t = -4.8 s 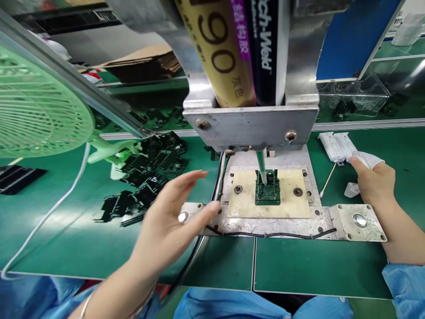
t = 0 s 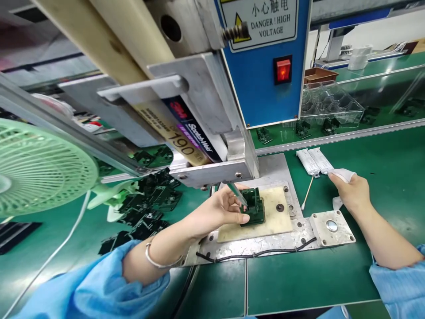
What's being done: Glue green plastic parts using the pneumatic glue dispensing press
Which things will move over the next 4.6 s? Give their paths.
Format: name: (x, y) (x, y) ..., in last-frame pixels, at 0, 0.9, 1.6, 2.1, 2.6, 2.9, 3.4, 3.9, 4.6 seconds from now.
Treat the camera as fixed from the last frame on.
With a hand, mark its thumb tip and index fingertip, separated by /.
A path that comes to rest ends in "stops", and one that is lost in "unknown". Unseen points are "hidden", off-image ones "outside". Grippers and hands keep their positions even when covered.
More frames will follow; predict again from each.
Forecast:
white wiping cloth: (342, 177) (351, 220) (345, 182) (341, 176) (340, 175) (341, 175) (340, 175) (340, 175) (345, 173)
right hand: (330, 174)/(336, 182) (329, 216)/(333, 208) (328, 177)/(332, 181) (330, 171)/(333, 176) (328, 171)/(333, 178) (329, 171)/(333, 179) (328, 172)/(332, 177) (328, 172)/(335, 179) (331, 173)/(338, 176)

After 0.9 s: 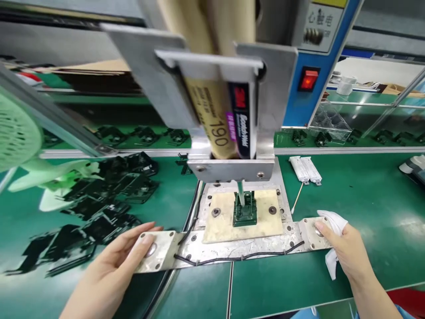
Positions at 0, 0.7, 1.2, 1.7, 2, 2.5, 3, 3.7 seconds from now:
white wiping cloth: (333, 227) (332, 192) (327, 186) (326, 185) (326, 185) (325, 185) (326, 185) (330, 184)
right hand: (316, 221)/(317, 215) (318, 186)/(319, 189) (319, 180)/(319, 185) (317, 180)/(319, 187) (317, 180)/(319, 188) (316, 181)/(318, 186) (316, 182)/(320, 188) (319, 182)/(324, 186)

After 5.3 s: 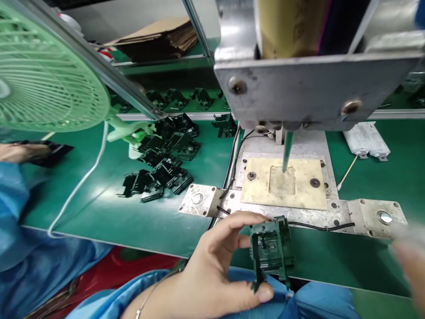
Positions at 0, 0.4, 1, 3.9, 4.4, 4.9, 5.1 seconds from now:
white wiping cloth: hidden (304, 315) outside (399, 172) (389, 177) (379, 181) (375, 183)
green plastic part: (271, 251) (290, 281) (292, 275) hidden hidden hidden hidden
green plastic part: hidden hidden hidden hidden (257, 196) (280, 176) (279, 179)
left hand: (269, 290)/(262, 220) outside/(286, 267) outside/(281, 283) unknown

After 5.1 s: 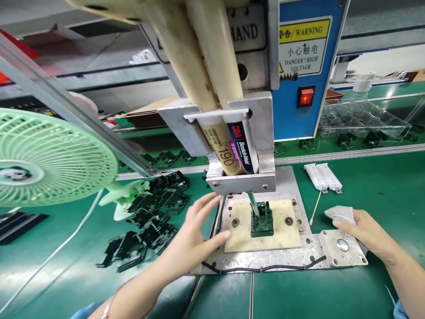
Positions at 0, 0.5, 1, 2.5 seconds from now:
left hand: (230, 234)/(223, 203) (194, 238)/(196, 229) stops
right hand: (332, 220)/(332, 220) (333, 237)/(331, 231) (334, 226)/(336, 228) (332, 227)/(333, 227)

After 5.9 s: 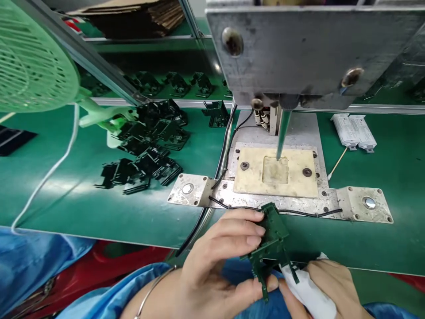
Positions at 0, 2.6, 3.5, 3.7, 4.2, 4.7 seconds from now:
white wiping cloth: hidden (376, 168) (377, 166) (377, 167) (379, 165) (366, 179)
green plastic part: hidden hidden hidden (256, 189) (279, 162) (274, 168)

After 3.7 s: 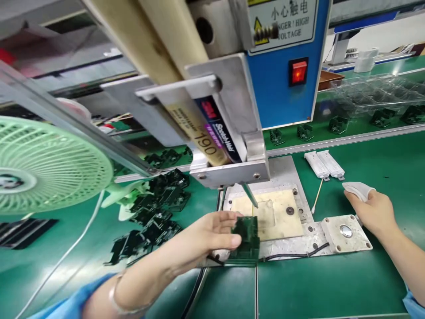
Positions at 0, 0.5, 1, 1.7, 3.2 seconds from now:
white wiping cloth: (358, 190) (357, 189) (346, 206) stops
green plastic part: (245, 239) (263, 208) (262, 213) stops
left hand: (240, 236)/(246, 218) (264, 220)/(258, 195) (202, 226)/(198, 216) (191, 234)/(192, 229) (189, 235)/(192, 230)
right hand: (345, 191)/(354, 200) (345, 190)/(356, 200) (334, 219)/(333, 214) (335, 215)/(336, 213) (333, 213)/(338, 218)

